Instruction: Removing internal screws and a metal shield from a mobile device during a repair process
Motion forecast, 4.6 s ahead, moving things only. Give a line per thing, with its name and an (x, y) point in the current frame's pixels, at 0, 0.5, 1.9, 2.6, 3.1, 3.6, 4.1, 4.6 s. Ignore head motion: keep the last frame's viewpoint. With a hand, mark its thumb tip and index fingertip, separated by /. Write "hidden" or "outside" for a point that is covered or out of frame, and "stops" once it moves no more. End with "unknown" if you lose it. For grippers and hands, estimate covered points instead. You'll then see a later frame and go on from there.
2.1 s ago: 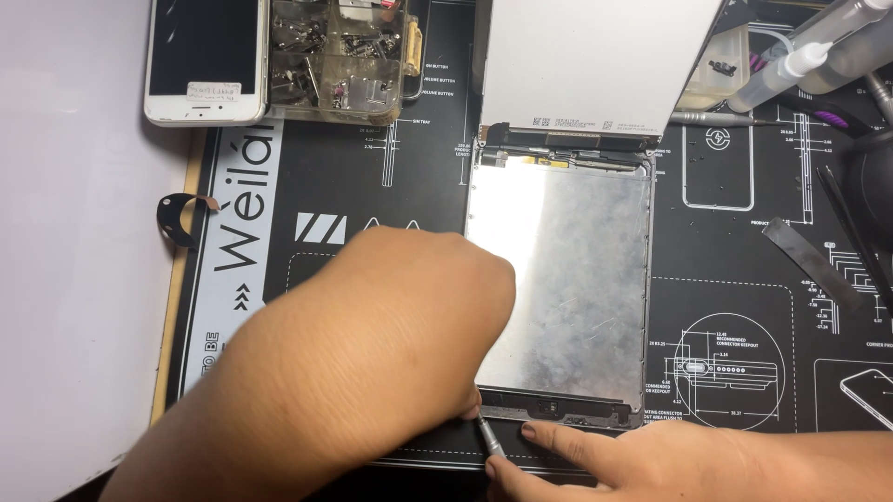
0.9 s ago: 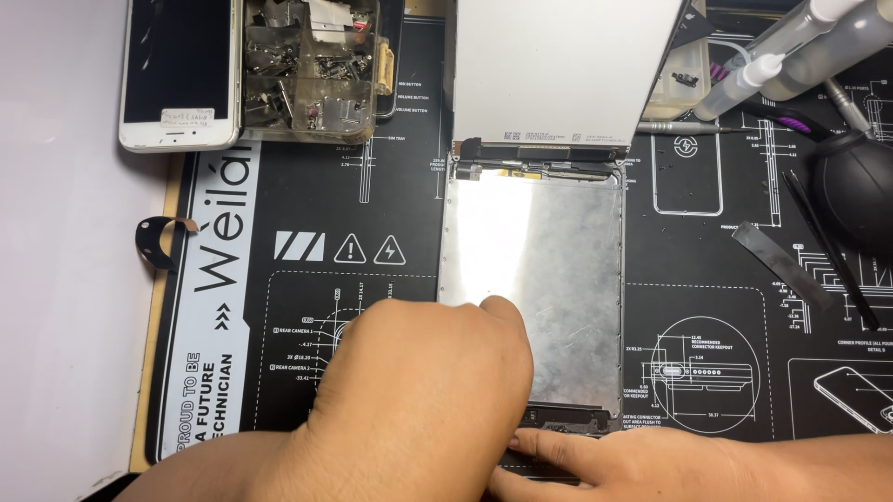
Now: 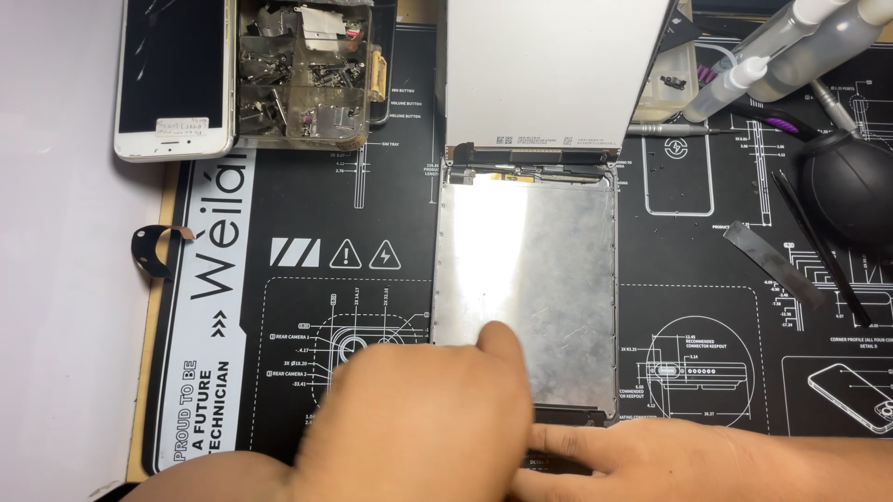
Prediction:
silver precision screwdriver: hidden hidden (587, 452) (643, 461) (689, 434) (687, 417) (683, 411) (685, 399)
left hand: (449, 417)/(463, 389) (422, 413)/(444, 386) (437, 409)/(450, 396) (428, 423)/(441, 399) (430, 420)/(438, 394) (425, 411)/(437, 392) (429, 403)/(437, 381) (411, 407)/(435, 368)
right hand: outside/(497, 479) (567, 467)/(489, 473) (656, 487)/(587, 481) (729, 495)/(665, 464) (696, 429)/(734, 431) (692, 421)/(666, 391) (692, 417)/(648, 378) (673, 444)/(623, 371)

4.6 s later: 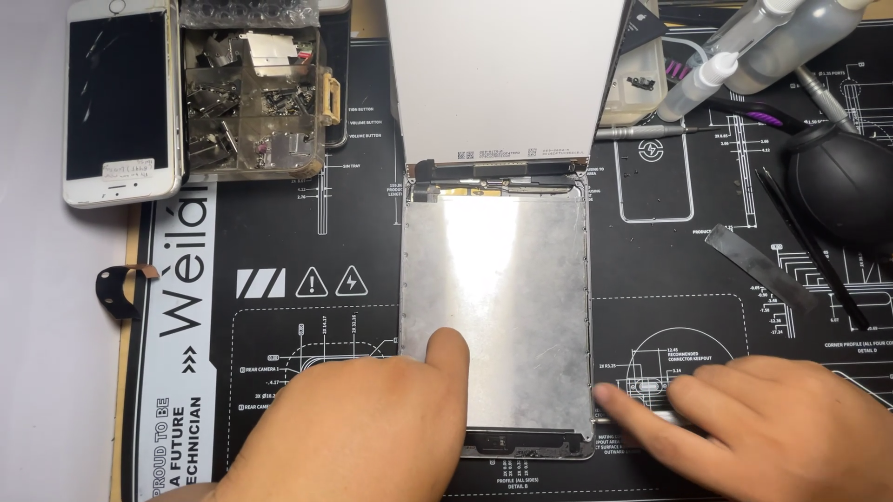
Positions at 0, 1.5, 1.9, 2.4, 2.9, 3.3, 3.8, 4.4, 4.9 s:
silver precision screwdriver: (671, 417) (661, 409) (665, 392) hidden hidden hidden hidden hidden (676, 404)
left hand: (388, 433)/(415, 390) (378, 430)/(410, 389) (371, 432)/(409, 390) (374, 430)/(410, 386) (372, 429)/(404, 389) (386, 420)/(402, 390) (402, 396)/(407, 389) (462, 397)/(441, 336) (470, 403)/(454, 328)
right hand: (660, 465)/(608, 387) (640, 421)/(618, 386) (664, 399)/(615, 373) (656, 408)/(611, 369) (661, 395)/(616, 367) (648, 405)/(616, 372) (652, 411)/(625, 372) (661, 436)/(627, 379) (658, 424)/(622, 382)

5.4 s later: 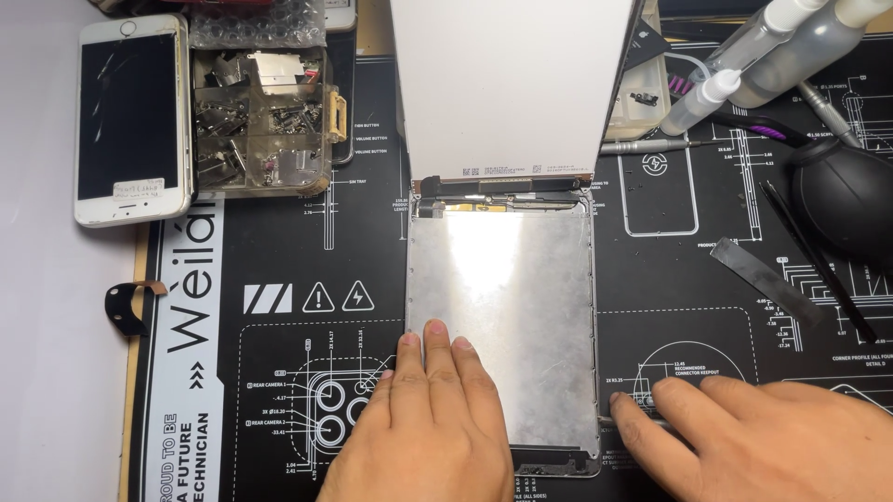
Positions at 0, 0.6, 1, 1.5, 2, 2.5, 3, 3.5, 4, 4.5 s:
silver precision screwdriver: (673, 424) (673, 425) (673, 427) (713, 398) (754, 368) stops
flat metal pry tool: (767, 282) (767, 282) (767, 282) (767, 282) (767, 282) (752, 278) (782, 256) (682, 220) (645, 230) (617, 250)
left hand: (464, 404)/(454, 341) (470, 403)/(460, 342) (469, 399)/(461, 343) (466, 395)/(465, 348) (472, 404)/(466, 346) (471, 403)/(465, 347) (476, 396)/(472, 345) (475, 397)/(491, 320) (533, 460)/(530, 276) (565, 421)/(528, 286)
right hand: (664, 471)/(630, 393) (654, 465)/(628, 406) (660, 451)/(625, 403) (718, 438)/(708, 383) (741, 344)/(730, 310) (768, 308)/(795, 308) (746, 282)/(756, 278) (633, 241)/(635, 232) (609, 243)/(622, 241) (602, 263)/(618, 230)

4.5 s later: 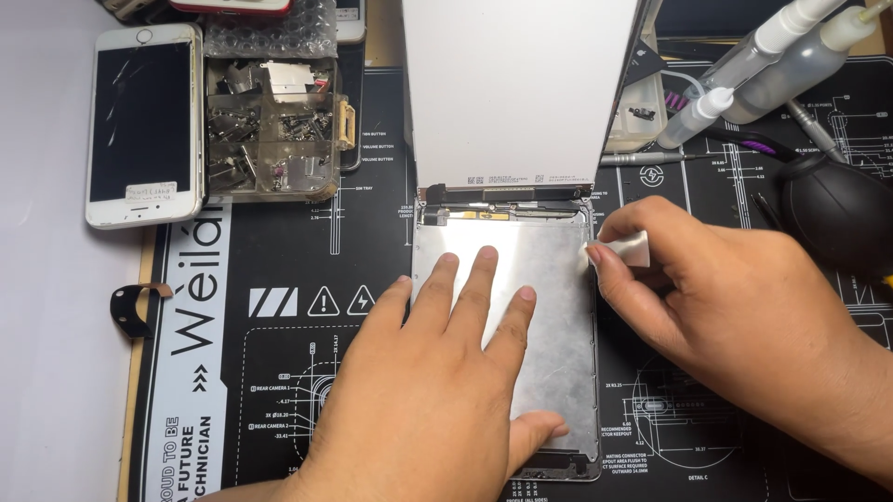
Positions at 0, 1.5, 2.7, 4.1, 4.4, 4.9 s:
flat metal pry tool: (619, 252) (627, 192) hidden (617, 201) (631, 207) (647, 212)
left hand: (565, 424)/(529, 291) (547, 410)/(534, 268) (547, 409)/(529, 267) (547, 409)/(530, 267) (546, 412)/(528, 266) (545, 415)/(528, 266)
right hand: (600, 269)/(615, 238) (616, 216)/(619, 215) (588, 245)/(602, 230) (608, 230)/(612, 213) (603, 235)/(622, 227) (601, 244)/(625, 224)

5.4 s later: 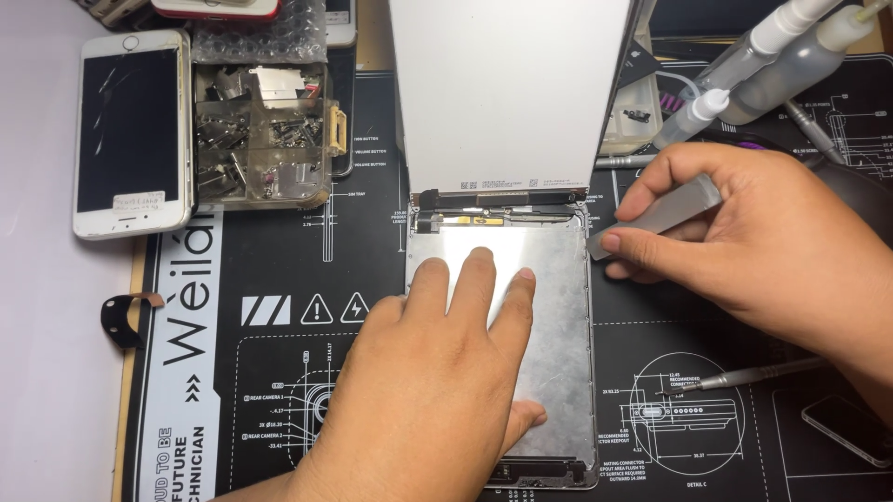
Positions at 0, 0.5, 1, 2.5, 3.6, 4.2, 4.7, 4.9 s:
silver metal shield plate: (500, 339) (500, 339) (500, 339) (500, 339) (500, 339) (503, 342) (515, 347) (518, 348)
flat metal pry tool: (654, 218) (657, 224) (661, 244) (630, 246) (609, 246) (601, 269) hidden hidden
left hand: (541, 421)/(523, 271) (541, 420)/(523, 271) (541, 421)/(524, 271) (544, 417)/(514, 260) (542, 415)/(512, 261) (552, 408)/(514, 241) (497, 337)/(518, 243) (455, 331)/(514, 239)
right hand: (604, 243)/(625, 224) (595, 247)/(613, 242) (619, 246)/(601, 230) (630, 252)/(612, 236) (632, 257)/(617, 250) (625, 290)/(609, 279) (654, 299)/(585, 274) (614, 314)/(585, 275)

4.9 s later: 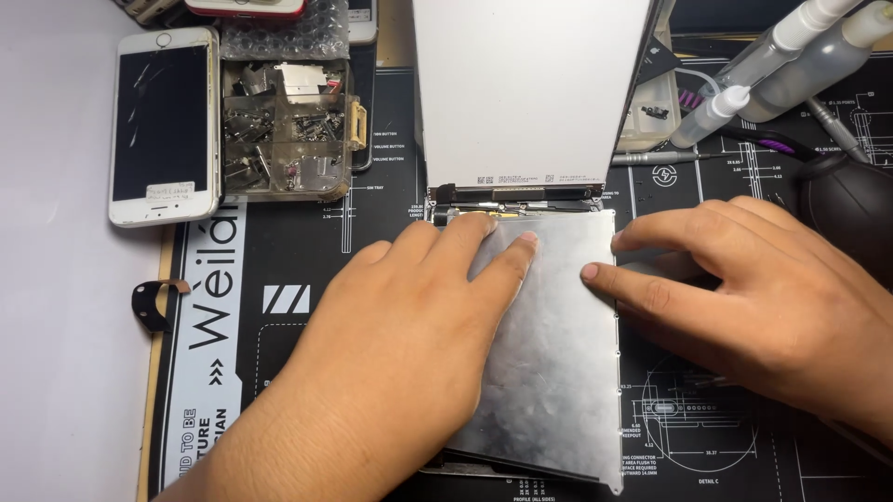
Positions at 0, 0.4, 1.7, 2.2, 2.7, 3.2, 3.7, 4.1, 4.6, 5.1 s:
silver metal shield plate: (527, 339) (534, 350) (573, 322) (581, 281) (564, 300) (531, 288) (493, 232) (465, 226) (452, 217) (402, 203)
silver precision screwdriver: (763, 370) (763, 370) (763, 370) (763, 370) (763, 370) (763, 370) (784, 370) (806, 381) (819, 377) hidden
flat metal pry tool: hidden hidden hidden hidden (799, 258) (770, 281) (757, 271) (757, 271) (757, 271) hidden
left hand: (465, 320)/(525, 232) (445, 293)/(516, 217) (461, 249)/(493, 226) (483, 225)/(494, 194) (478, 252)/(474, 237) (429, 192)/(466, 153) (337, 145)/(387, 90) (318, 134)/(365, 85) (311, 125)/(364, 74) (258, 83)/(161, 128)
right hand: (624, 308)/(595, 269) (640, 266)/(614, 257) (767, 252)/(789, 207) unknown

